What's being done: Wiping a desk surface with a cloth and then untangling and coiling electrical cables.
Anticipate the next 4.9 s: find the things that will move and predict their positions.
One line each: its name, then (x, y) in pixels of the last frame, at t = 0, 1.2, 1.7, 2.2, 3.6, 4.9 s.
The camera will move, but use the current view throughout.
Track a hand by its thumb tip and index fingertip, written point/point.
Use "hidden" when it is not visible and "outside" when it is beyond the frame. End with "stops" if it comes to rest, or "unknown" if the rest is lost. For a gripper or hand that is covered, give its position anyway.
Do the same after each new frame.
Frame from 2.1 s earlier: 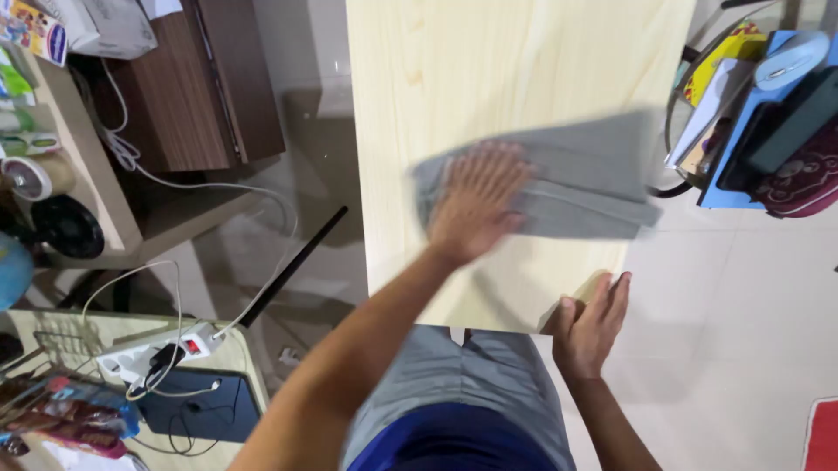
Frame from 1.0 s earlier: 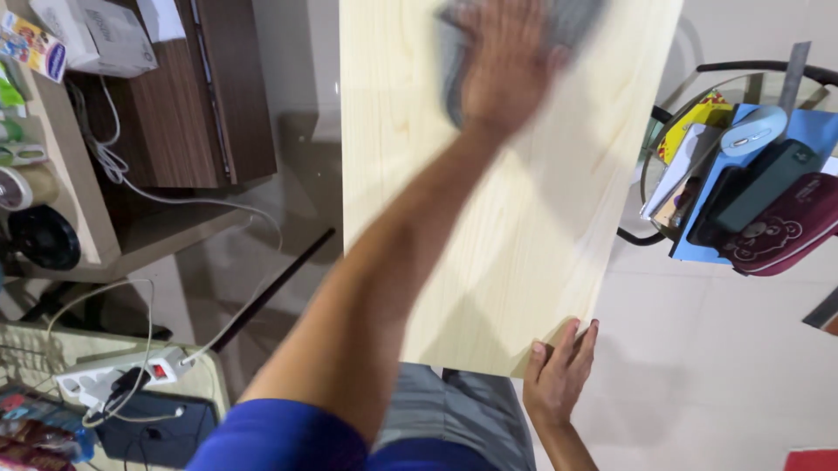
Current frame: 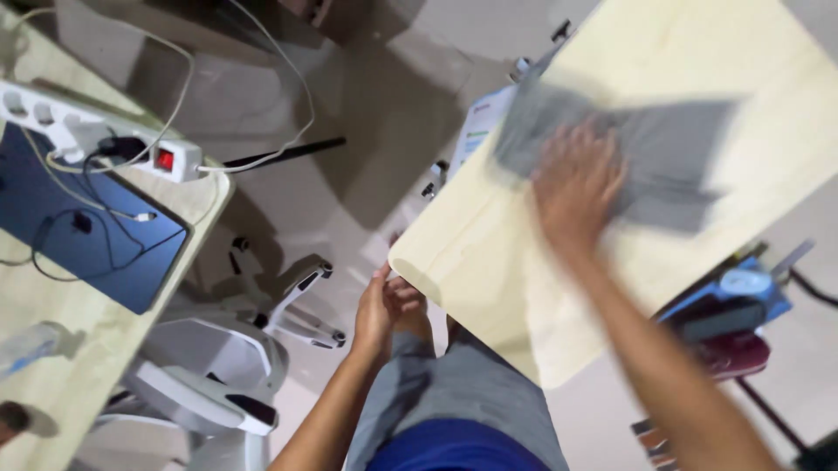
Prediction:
gray cloth: (609, 154) (535, 243) (793, 24) (567, 173) outside (714, 189)
left hand: (377, 272)/(395, 259) (477, 332)/(485, 320) (496, 339)/(495, 331) (514, 342)/(512, 330) (504, 349)/(503, 340) (494, 337)/(493, 327)
right hand: (537, 174)/(566, 129) (504, 264)/(521, 223) (730, 81)/(779, 19) (547, 215)/(516, 188) outside (682, 231)/(672, 226)

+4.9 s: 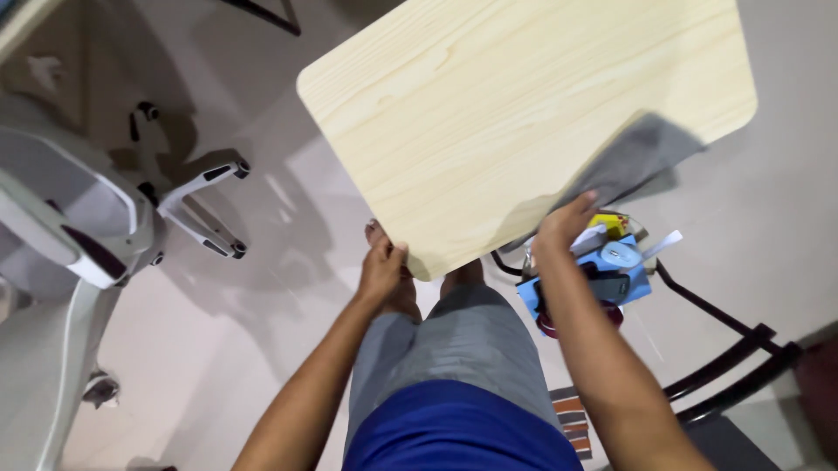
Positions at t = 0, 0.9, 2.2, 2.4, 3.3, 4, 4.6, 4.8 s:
gray cloth: (628, 167) (429, 268) (481, 130) outside (415, 102) (480, 145) (483, 149) (646, 87)
left hand: (403, 244)/(404, 239) (356, 331)/(369, 355) (366, 249)/(350, 245) (400, 254)/(371, 212) (426, 230)/(395, 181) (416, 220)/(383, 164) (405, 225)/(377, 165) (408, 224)/(374, 164)
right hand: (594, 194)/(585, 198) (472, 256)/(465, 267) (450, 168)/(444, 121) outside (400, 163)/(382, 120) (463, 186)/(458, 142) (451, 195)/(455, 149) (602, 93)/(652, 51)

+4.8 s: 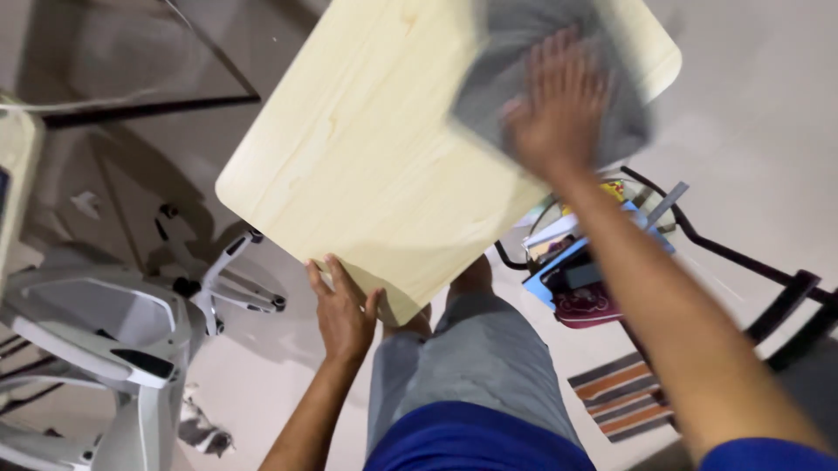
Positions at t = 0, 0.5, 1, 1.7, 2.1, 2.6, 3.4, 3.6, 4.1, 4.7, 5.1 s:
gray cloth: (550, 79) (543, 170) (453, 303) (368, 207) (309, 125) (429, 254) (440, 194) (358, 20) outside outside (547, 26)
left hand: (380, 291)/(325, 256) (384, 284)/(334, 253) (343, 317)/(320, 285) (332, 304)/(319, 273) (357, 173)/(313, 131) (439, 305)/(431, 264) (455, 227)/(454, 179) (415, 72)/(390, 6) (502, 44)/outside (667, 20)/outside (570, 129)/(616, 90)
right hand: (509, 102)/(541, 40) (533, 184)/(540, 181) (458, 315)/(449, 310) (455, 278)/(476, 245) (482, 251)/(492, 204) (497, 229)/(481, 187) (539, 202)/(555, 158) (543, 221)/(574, 181) (540, 277)/(568, 248) (543, 297)/(565, 276) (542, 274)/(557, 255)

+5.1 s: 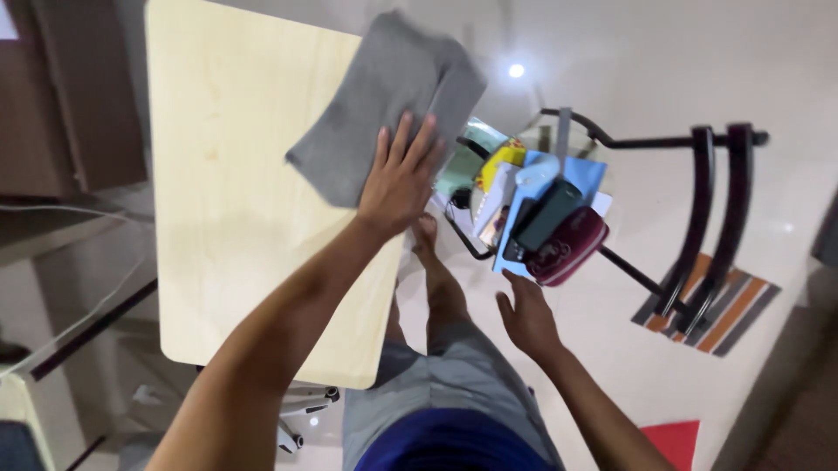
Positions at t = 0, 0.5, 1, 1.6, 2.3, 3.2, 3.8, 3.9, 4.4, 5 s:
gray cloth: (386, 111) (462, 393) outside outside (808, 314) (717, 244) stops
left hand: (428, 186)/(438, 141) (444, 430)/(459, 394) outside outside (762, 372)/(743, 364) (602, 420)/(585, 413) outside outside (471, 447)/(462, 441) (490, 389)/(481, 390)
right hand: (499, 297)/(507, 271) (465, 411)/(440, 384) outside outside outside (747, 347)/(741, 333) (584, 453)/(594, 445) (574, 452)/(589, 451) (618, 398)/(614, 394) (628, 308)/(623, 302)

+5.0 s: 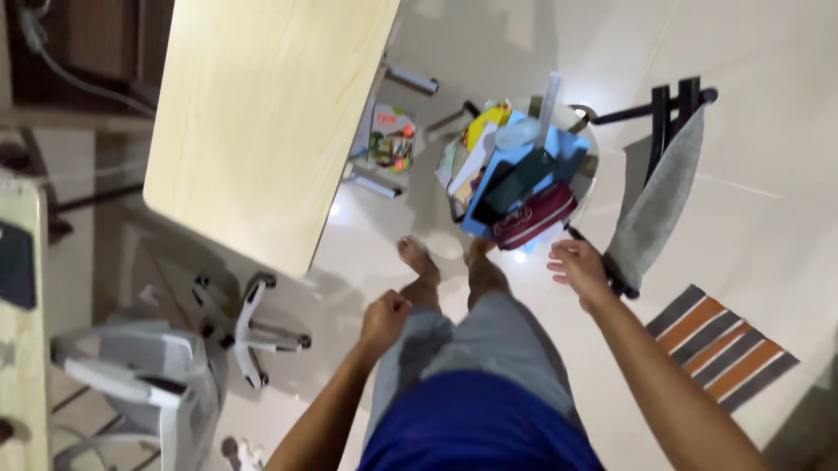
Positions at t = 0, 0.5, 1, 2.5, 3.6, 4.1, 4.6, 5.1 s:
illustrated textbook: (330, 108) (330, 108) (330, 108) hidden (395, 222) (329, 223) (318, 219) (218, 197)
left hand: (406, 302)/(401, 304) (470, 181)/(462, 176) (446, 206)/(439, 202) (350, 200)/(355, 201) (360, 266)/(367, 269) (267, 278)/(269, 260) (262, 307)/(263, 278) (209, 271)/(195, 270)
right hand: (553, 249)/(555, 248) (519, 195)/(553, 203) (508, 194)/(543, 192) (448, 299)/(445, 303) (441, 260)/(428, 268) (450, 224)/(436, 229) (355, 161)/(329, 169) (206, 187)/(215, 182)

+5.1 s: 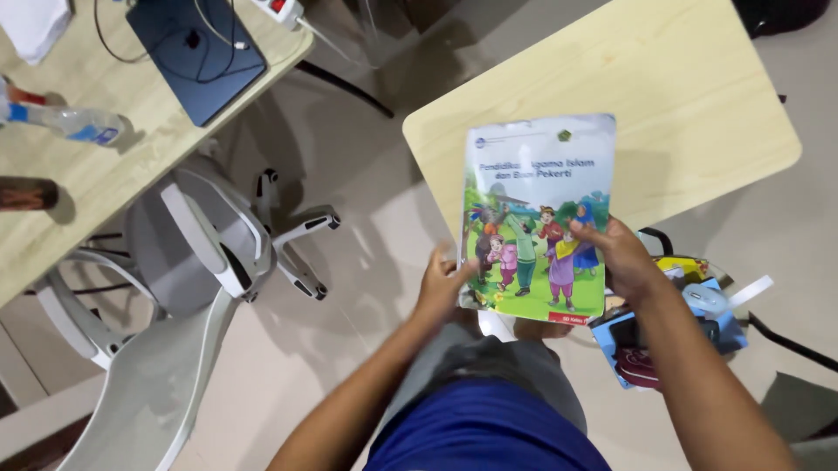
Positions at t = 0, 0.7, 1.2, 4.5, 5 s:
illustrated textbook: (537, 220) (461, 148) (455, 144) hidden hidden
black charger with cable: hidden hidden hidden (543, 102) (560, 149)
left hand: (473, 265)/(435, 237) (445, 200)/(436, 207) (441, 207)/(409, 164) (542, 96)/(542, 89) (553, 158)/(549, 158)
right hand: (572, 224)/(565, 219) (490, 144)/(496, 130) (496, 144)/(511, 111) unknown

